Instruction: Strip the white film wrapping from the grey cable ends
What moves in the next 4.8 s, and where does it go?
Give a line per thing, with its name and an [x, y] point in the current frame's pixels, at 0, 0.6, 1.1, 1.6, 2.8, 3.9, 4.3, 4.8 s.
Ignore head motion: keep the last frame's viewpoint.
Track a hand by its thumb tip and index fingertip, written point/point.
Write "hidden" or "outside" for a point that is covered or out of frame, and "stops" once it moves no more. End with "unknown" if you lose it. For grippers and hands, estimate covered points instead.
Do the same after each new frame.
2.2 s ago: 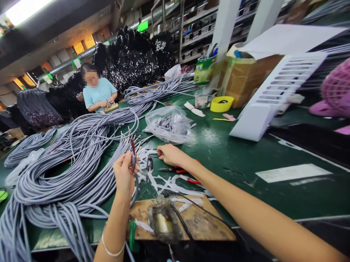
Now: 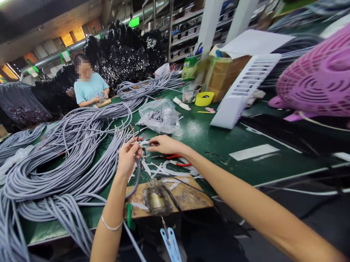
red-handled scissors: [175, 159] [181, 145] [152, 145] [153, 152] [181, 145] stops
grey cable: [136, 151] [130, 146] [128, 146] [133, 150] outside hidden hidden hidden
grey cable: hidden hidden hidden hidden hidden [132, 132] [149, 141] [139, 142]
left hand: [144, 143]/[143, 139] [138, 142]/[132, 138] [133, 143]/[131, 145] [136, 148]/[139, 146] outside [136, 135]/[135, 131] [149, 144]/[151, 142] [139, 145]/[141, 140]
right hand: [147, 148]/[150, 150] [175, 150]/[176, 151] [139, 144]/[149, 145] [145, 152]/[148, 151] [150, 152]/[149, 151] [148, 130]/[141, 135] [155, 125]/[155, 133] [147, 136]/[144, 140]

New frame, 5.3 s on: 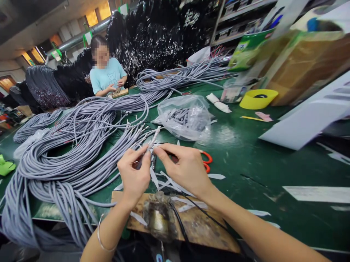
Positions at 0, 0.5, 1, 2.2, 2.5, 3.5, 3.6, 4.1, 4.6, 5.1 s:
grey cable: [149, 148] [147, 149] [149, 150] [151, 149] [149, 150] [149, 149] [149, 150] [139, 146] [142, 147] [146, 149]
left hand: [149, 153]/[151, 146] [148, 151]/[150, 151] [148, 153]/[149, 151] [150, 152]/[151, 152] [147, 153]/[150, 152] [146, 151]/[151, 152] [145, 150]/[150, 151] [144, 145]/[145, 155] [148, 146]/[148, 156] [149, 149]/[151, 156]

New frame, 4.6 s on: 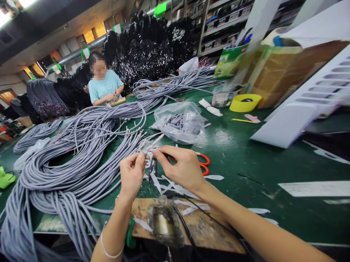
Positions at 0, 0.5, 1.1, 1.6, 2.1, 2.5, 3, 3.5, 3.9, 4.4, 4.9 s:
grey cable: [143, 152] [147, 154] [140, 154] [148, 152] [141, 154] [146, 155] [141, 153] [149, 152] [140, 159] [143, 155] [143, 156]
thin dark metal pick: hidden hidden hidden hidden hidden hidden [169, 155] [163, 160] [159, 164] hidden hidden
left hand: [148, 151]/[149, 161] [150, 154]/[152, 160] [145, 152]/[142, 160] [152, 154]/[149, 163] [146, 151]/[143, 159] [152, 155]/[146, 164] [145, 149]/[142, 157] [150, 154]/[149, 150] [141, 150]/[141, 163] [143, 155]/[146, 158] [143, 156]/[147, 164]
right hand: [154, 150]/[153, 159] [154, 152]/[154, 161] [152, 152]/[153, 161] [153, 152]/[155, 163] [156, 150]/[156, 160] [153, 153]/[153, 159] [146, 163]/[157, 160] [151, 152]/[152, 153] [145, 163]/[148, 164] [144, 160]/[150, 161] [152, 153]/[157, 156]

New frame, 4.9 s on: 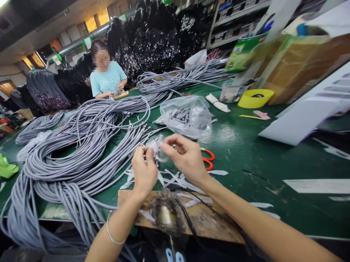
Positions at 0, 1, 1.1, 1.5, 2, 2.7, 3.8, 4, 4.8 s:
grey cable: [148, 149] [161, 150] [162, 150] [159, 150] [156, 144] [156, 149] [153, 151] [156, 150] [159, 151]
left hand: [148, 149]/[151, 157] [163, 149]/[165, 159] [163, 150]/[166, 159] [159, 152]/[163, 159] [156, 148]/[160, 150] [151, 153]/[158, 147] [151, 152]/[156, 149] [152, 154]/[157, 149] [153, 155]/[160, 151]
right hand: [158, 145]/[162, 149] [163, 137]/[171, 149] [161, 136]/[174, 151] [167, 136]/[159, 147] [173, 129]/[164, 140] [169, 144]/[176, 152] [199, 142]/[195, 149] [180, 142]/[185, 147] [170, 143]/[174, 150]

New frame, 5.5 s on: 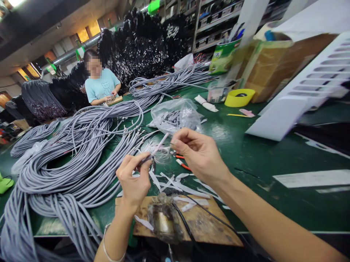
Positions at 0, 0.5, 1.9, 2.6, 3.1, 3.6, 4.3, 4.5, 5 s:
grey cable: [149, 156] [147, 154] [151, 156] [143, 164] [145, 159] [140, 154] [147, 157] [149, 158] [134, 154]
left hand: [147, 159]/[150, 154] [147, 154]/[136, 154] [154, 160]/[152, 158] [134, 155]/[136, 161] [138, 153]/[135, 152] [141, 158]/[144, 152] [146, 160]/[151, 155] [149, 161]/[152, 157] [135, 150]/[140, 158]
right hand: [178, 137]/[181, 145] [143, 163]/[149, 143] [158, 143]/[164, 140] [148, 162]/[146, 168] [153, 155]/[149, 158] [156, 156]/[162, 157] [154, 155]/[157, 161] [154, 153]/[156, 160] [149, 181]/[156, 176]

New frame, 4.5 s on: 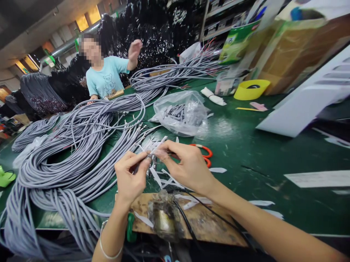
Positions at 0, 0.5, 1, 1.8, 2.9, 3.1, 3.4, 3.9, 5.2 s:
grey cable: [149, 155] [134, 150] [137, 162] [133, 155] [148, 160] stops
thin dark metal pick: hidden hidden [162, 178] [174, 167] hidden hidden hidden hidden [184, 154]
left hand: [149, 158]/[153, 154] [135, 146]/[140, 155] [127, 146]/[130, 160] [135, 150]/[138, 153] [145, 162]/[150, 161] [146, 163]/[150, 161] [148, 162]/[151, 161] [147, 163]/[149, 161] [151, 163]/[137, 164]
right hand: [155, 150]/[157, 158] [149, 181]/[157, 176] [147, 161]/[146, 162] [156, 151]/[149, 147] [160, 153]/[165, 157] [158, 154]/[163, 158] [158, 150]/[163, 157] [155, 150]/[162, 157] [147, 165]/[142, 155]

